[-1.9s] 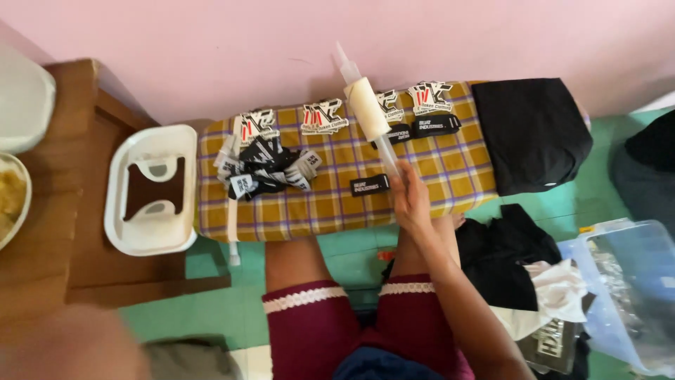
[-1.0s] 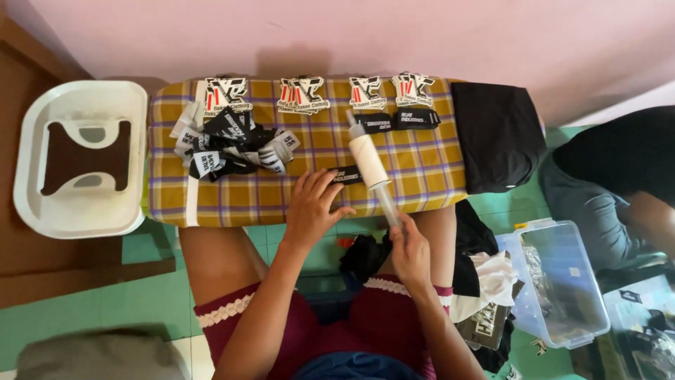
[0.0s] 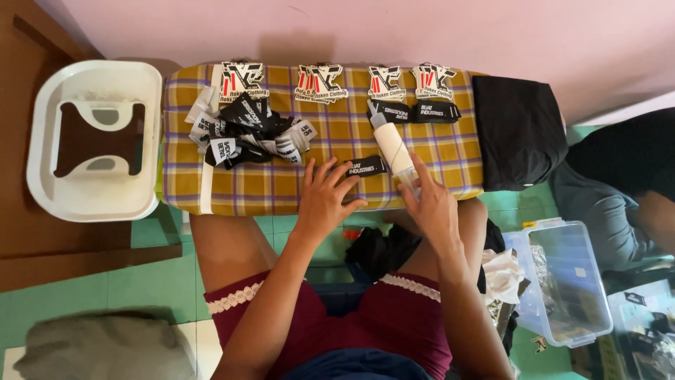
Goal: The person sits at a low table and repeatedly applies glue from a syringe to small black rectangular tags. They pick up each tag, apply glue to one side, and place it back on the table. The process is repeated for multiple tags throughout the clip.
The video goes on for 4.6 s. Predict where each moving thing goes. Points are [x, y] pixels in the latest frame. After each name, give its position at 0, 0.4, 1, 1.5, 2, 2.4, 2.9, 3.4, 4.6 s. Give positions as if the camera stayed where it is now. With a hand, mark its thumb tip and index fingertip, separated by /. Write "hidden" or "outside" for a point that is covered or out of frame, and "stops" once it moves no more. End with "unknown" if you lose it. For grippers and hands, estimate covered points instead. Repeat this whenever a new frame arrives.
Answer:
plastic syringe with cardboard tube sleeve: [399, 158] [383, 168] [375, 174] [459, 97] [465, 96] [466, 95] [458, 96] [458, 95] [424, 128]
black woven clothing tag: [362, 167] [358, 173] [355, 175] [374, 169] [370, 171] [389, 107] [388, 113] stops
left hand: [369, 200]/[357, 179] [367, 199]/[357, 181] [369, 198]/[356, 183] [375, 177]/[381, 170] [374, 166]/[376, 168] [390, 109]/[386, 98] [336, 113]/[334, 108] [256, 117]/[253, 119] [376, 182]/[374, 164]
right hand: [401, 188]/[414, 154] [387, 207]/[401, 195] [385, 208]/[392, 195] [450, 137]/[462, 128] [448, 128]/[460, 125] [452, 129]/[462, 125] [441, 132]/[456, 125] [439, 131]/[456, 124] [419, 164]/[433, 153]

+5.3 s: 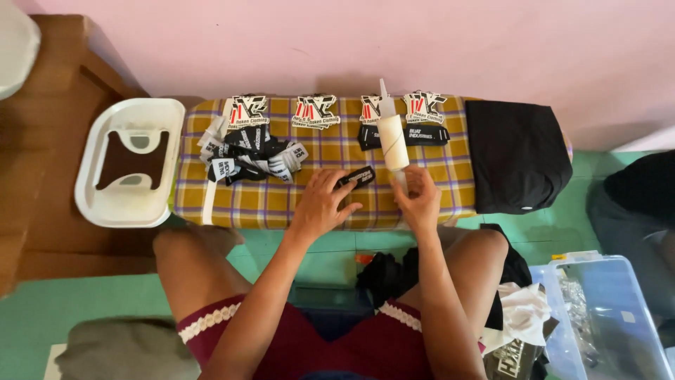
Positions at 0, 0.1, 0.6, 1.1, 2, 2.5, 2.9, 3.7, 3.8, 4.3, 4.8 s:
plastic syringe with cardboard tube sleeve: [394, 150] [392, 152] [343, 183] [346, 190] [367, 175] [401, 139] [449, 115] stops
black woven clothing tag: [356, 178] [359, 177] [351, 177] [353, 178] [344, 185] [342, 184] [344, 185] [384, 133] [386, 133] [389, 136] [391, 143]
left hand: [360, 204]/[355, 184] [360, 210]/[353, 181] [334, 223]/[334, 198] [334, 220]/[334, 200] [335, 219]/[334, 199] [341, 223]/[334, 198] [352, 201]/[340, 178] [385, 146]/[386, 116] [389, 146]/[393, 116] [389, 148]/[389, 140] [393, 159]/[396, 137]
right hand: [393, 182]/[404, 170] [391, 187]/[402, 174] [358, 219]/[362, 203] [362, 228]/[367, 212] [379, 217]/[384, 199] [410, 177]/[418, 161] [435, 153]/[449, 141] stops

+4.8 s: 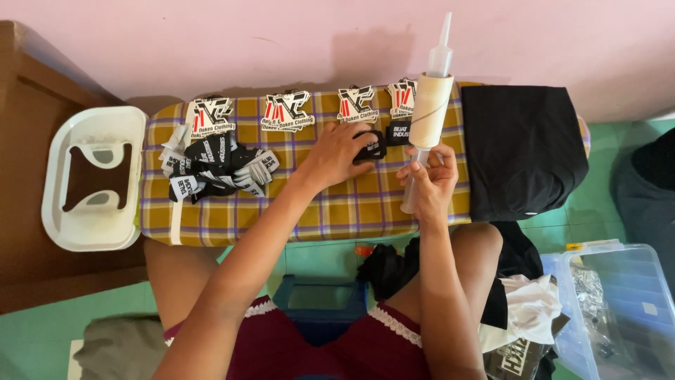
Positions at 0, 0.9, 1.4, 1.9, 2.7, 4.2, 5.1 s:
plastic syringe with cardboard tube sleeve: [428, 117] [428, 116] [424, 117] [417, 120] [331, 189] [352, 192] [324, 199]
black woven clothing tag: [370, 148] [357, 142] stops
black woven clothing tag with grey back: hidden hidden hidden [288, 176] [305, 196] [303, 195] [298, 194]
left hand: [372, 167]/[375, 142] [354, 166]/[349, 155] [194, 169]/[196, 154] [273, 190]/[283, 191] [306, 222]/[304, 213] [305, 226]/[306, 213] [306, 223]/[304, 199]
right hand: [413, 162]/[429, 149] [411, 164]/[430, 149] [408, 159]/[428, 147] [404, 162]/[421, 150] [339, 225]/[348, 212] [356, 229]/[366, 214] [325, 239]/[336, 223]

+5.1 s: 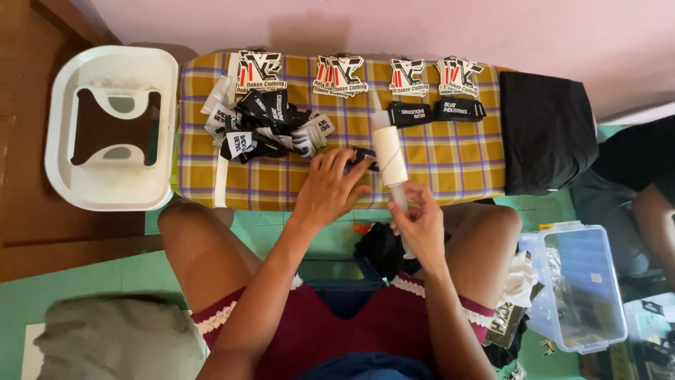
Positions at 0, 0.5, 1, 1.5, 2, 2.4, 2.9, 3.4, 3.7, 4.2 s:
plastic syringe with cardboard tube sleeve: [391, 164] [410, 159] [421, 161] [420, 157] [394, 165] [377, 170] [374, 171] [378, 172] [416, 130] [472, 93]
black woven clothing tag with grey back: [363, 158] [372, 162] [371, 164] [372, 161] [365, 164] [357, 174] [356, 173] [358, 173] [369, 166] [372, 163]
left hand: [372, 187]/[367, 163] [368, 182]/[363, 172] [367, 206]/[364, 175] [365, 169]/[365, 147] [366, 182]/[362, 178] [363, 190]/[356, 184] [362, 188]/[354, 184] [359, 183]/[355, 183] [363, 183]/[358, 183] [374, 165]/[363, 149]
right hand: [391, 203]/[400, 188] [410, 207]/[419, 188] [423, 211]/[434, 194] [420, 206]/[430, 191] [403, 213]/[410, 192] [391, 217]/[398, 195] [388, 214]/[393, 194] [392, 214]/[395, 197] [423, 175]/[436, 155] [451, 134]/[469, 127]

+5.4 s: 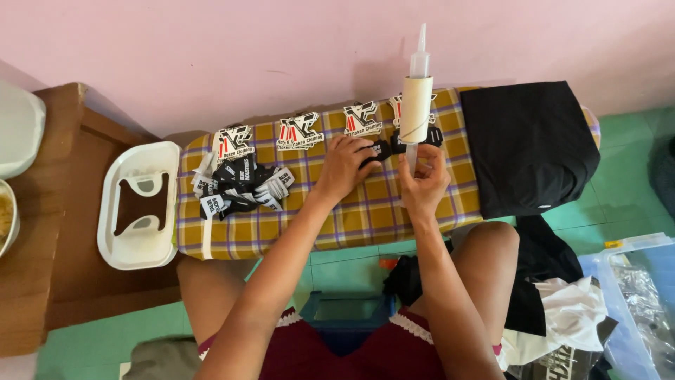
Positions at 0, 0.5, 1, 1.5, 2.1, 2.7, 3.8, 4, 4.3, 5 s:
plastic syringe with cardboard tube sleeve: [416, 116] [424, 115] [427, 113] [421, 113] [412, 113] [411, 115] [331, 191] [333, 204] [348, 193] [351, 197]
black woven clothing tag: hidden hidden hidden [290, 172] [340, 210] [335, 205] [317, 201] [318, 205] [325, 200] [325, 202]
left hand: [381, 165]/[375, 158] [338, 175]/[336, 176] [248, 185]/[247, 177] [296, 180]/[292, 184] [336, 217]/[335, 212] [325, 214]/[318, 189] [327, 223]/[324, 210] stops
right hand: [405, 156]/[418, 150] [407, 155]/[424, 148] [409, 152]/[425, 147] [407, 151]/[421, 146] [402, 153]/[416, 147] [403, 154]/[417, 148] [343, 230]/[347, 208] [345, 243]/[349, 221] [352, 237]/[357, 214] [362, 240]/[366, 219]

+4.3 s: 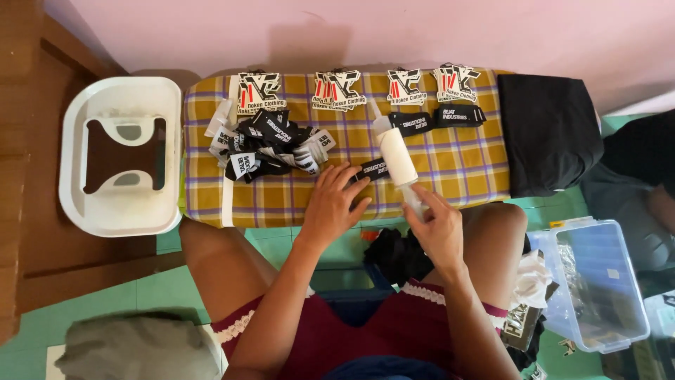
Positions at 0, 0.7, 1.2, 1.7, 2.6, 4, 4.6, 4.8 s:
plastic syringe with cardboard tube sleeve: [400, 165] [401, 169] [409, 164] [399, 170] [405, 168] [531, 100] [540, 97] [549, 101]
black woven clothing tag: [371, 170] [372, 172] [376, 166] [370, 172] [373, 171] [399, 157] [419, 123] [418, 125]
left hand: [370, 198]/[368, 182] [370, 198]/[369, 183] [370, 195]/[364, 183] [369, 193]/[366, 184] [366, 192]/[365, 186] [403, 169]/[400, 161] [414, 139]/[411, 130] [413, 139]/[412, 129]
right hand: [401, 210]/[408, 187] [410, 214]/[415, 193] [414, 215]/[422, 191] [405, 219]/[410, 198] [417, 218]/[422, 196] [502, 135]/[512, 132] [509, 134]/[522, 132] [522, 139]/[539, 133]

